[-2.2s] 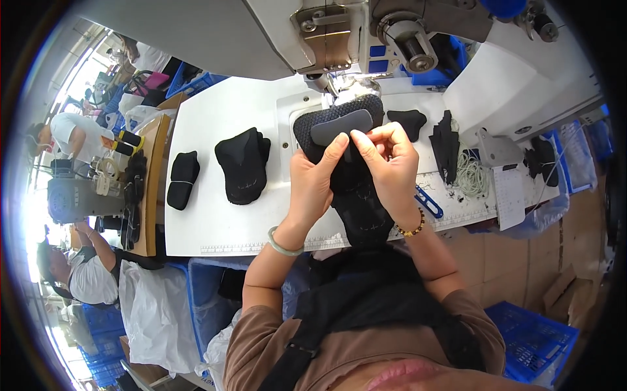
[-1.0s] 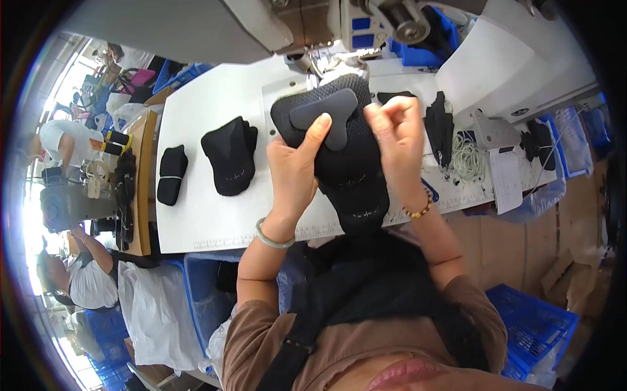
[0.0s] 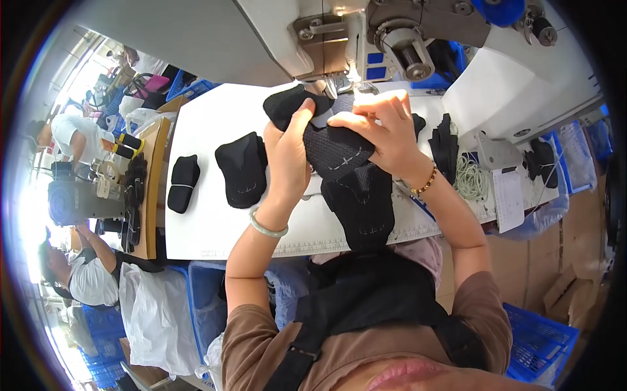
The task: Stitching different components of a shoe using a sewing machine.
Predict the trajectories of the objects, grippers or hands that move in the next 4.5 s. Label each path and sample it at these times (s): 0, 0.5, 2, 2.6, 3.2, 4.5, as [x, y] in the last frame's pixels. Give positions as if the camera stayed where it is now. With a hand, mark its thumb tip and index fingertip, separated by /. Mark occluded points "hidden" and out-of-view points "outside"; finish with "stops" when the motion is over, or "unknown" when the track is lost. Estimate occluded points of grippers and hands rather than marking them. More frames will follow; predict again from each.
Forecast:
black mesh shoe tongue: [326, 135] [339, 131] [335, 120] [334, 117] [329, 119] [342, 126]
black T-shaped patch: [319, 109] [329, 109] [322, 105] [302, 112] [309, 115] [339, 123]
left hand: [308, 106]/[315, 102] [317, 104]/[323, 98] [311, 98]/[322, 95] [312, 103]/[321, 103] [287, 104]/[307, 102] [327, 148]/[321, 111]
right hand: [346, 143]/[333, 123] [353, 140]/[344, 117] [373, 136]/[356, 119] [383, 120]/[370, 104] [384, 101]/[375, 88] [366, 124]/[362, 145]

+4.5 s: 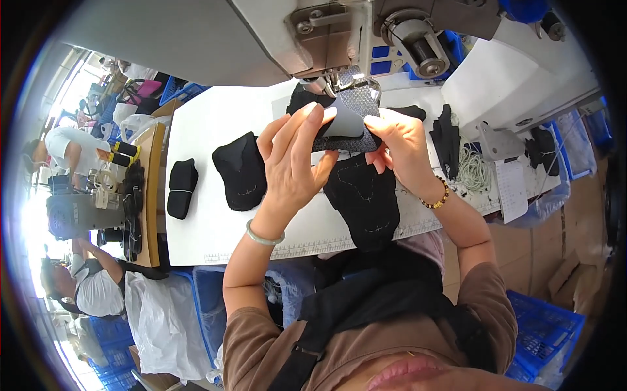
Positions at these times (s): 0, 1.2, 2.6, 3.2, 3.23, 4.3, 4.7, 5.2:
black mesh shoe tongue: [343, 122] [347, 114] [338, 106] [337, 104] [337, 105] [342, 134] [342, 125] [332, 116]
black T-shaped patch: [340, 119] [342, 113] [329, 106] hidden hidden [343, 125] [341, 118] [331, 109]
left hand: [328, 146]/[320, 109] [324, 123]/[336, 111] [305, 115]/[319, 103] [310, 124]/[320, 108] [310, 124]/[319, 109] [315, 153]/[334, 115] [316, 137]/[334, 107] [316, 120]/[325, 100]
right hand: [368, 120]/[364, 141] [375, 130]/[370, 123] [355, 131]/[348, 117] [356, 124]/[351, 110] [356, 124]/[350, 110] [360, 152]/[358, 145] [368, 144]/[361, 133] [362, 132]/[352, 120]

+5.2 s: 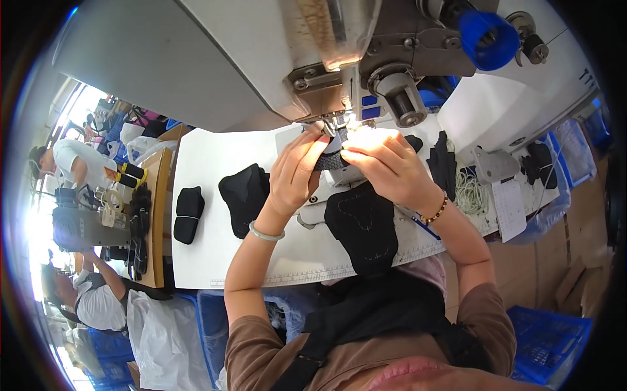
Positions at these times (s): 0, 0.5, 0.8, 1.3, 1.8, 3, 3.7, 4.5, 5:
black mesh shoe tongue: [331, 152] [328, 148] [315, 145] [314, 148] [314, 161] [359, 162] [344, 160] [331, 154] [293, 133]
black T-shaped patch: [330, 145] [324, 144] [311, 142] [313, 144] [313, 153] [332, 156] [319, 148] [322, 138] [271, 171]
left hand: [316, 155]/[324, 137] [310, 150]/[311, 135] [287, 112]/[291, 111] [300, 130]/[318, 130] [306, 144]/[314, 127] [350, 163]/[349, 153] [334, 152]/[325, 135] [311, 139]/[317, 132] [272, 133]/[280, 131]
right hand: [359, 166]/[349, 155] [351, 160]/[346, 144] [346, 156]/[345, 143] [345, 164]/[341, 148] [345, 175]/[333, 159] [379, 157]/[373, 144] [386, 159]/[364, 151] [373, 157]/[358, 148] [414, 124]/[410, 117]

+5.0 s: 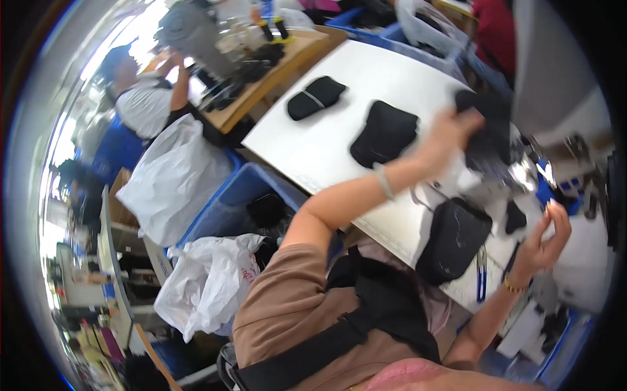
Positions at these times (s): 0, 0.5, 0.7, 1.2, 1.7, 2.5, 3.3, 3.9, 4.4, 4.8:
black mesh shoe tongue: [487, 132] [372, 133] [376, 128] stops
black T-shaped patch: [423, 134] [377, 123] [373, 117] stops
black mesh shoe tongue: [454, 239] [454, 239] [454, 239] [454, 239] [459, 235] [486, 213] [485, 212] [485, 216] [483, 201] [474, 187]
black T-shaped patch: hidden [522, 215] [515, 216] [516, 216] [465, 224] [492, 204] [491, 203] [495, 195] [492, 178] [480, 161]
left hand: [468, 114]/[468, 118] [371, 113]/[356, 114] [392, 125]/[371, 113] [446, 225]/[452, 191] [453, 229]/[462, 203] [488, 212]/[495, 199] [487, 210]/[495, 198] [490, 194]/[495, 189] [487, 176]/[492, 170] [472, 156]/[478, 154]
right hand: [548, 211]/[551, 205] [548, 203]/[553, 195] [513, 219]/[522, 216] [508, 224]/[513, 224] [452, 243]/[462, 240] [491, 218]/[494, 225] [490, 217]/[492, 224] [517, 223]/[527, 220] [492, 217]/[488, 210] [487, 205]/[484, 181]

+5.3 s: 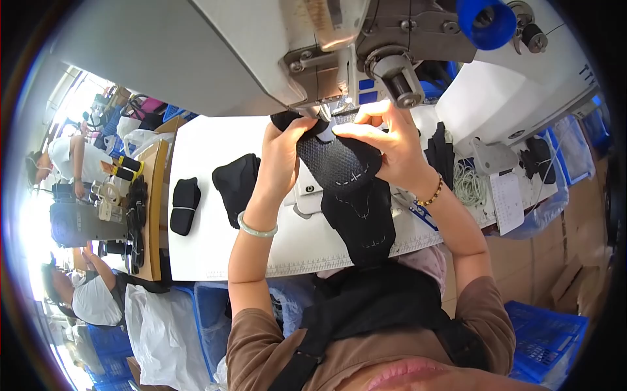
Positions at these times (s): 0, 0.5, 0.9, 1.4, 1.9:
right hand: [350, 157]/[339, 132] [349, 155]/[339, 131] [370, 152]/[352, 140] [366, 156]/[341, 145] [363, 149]/[338, 134]

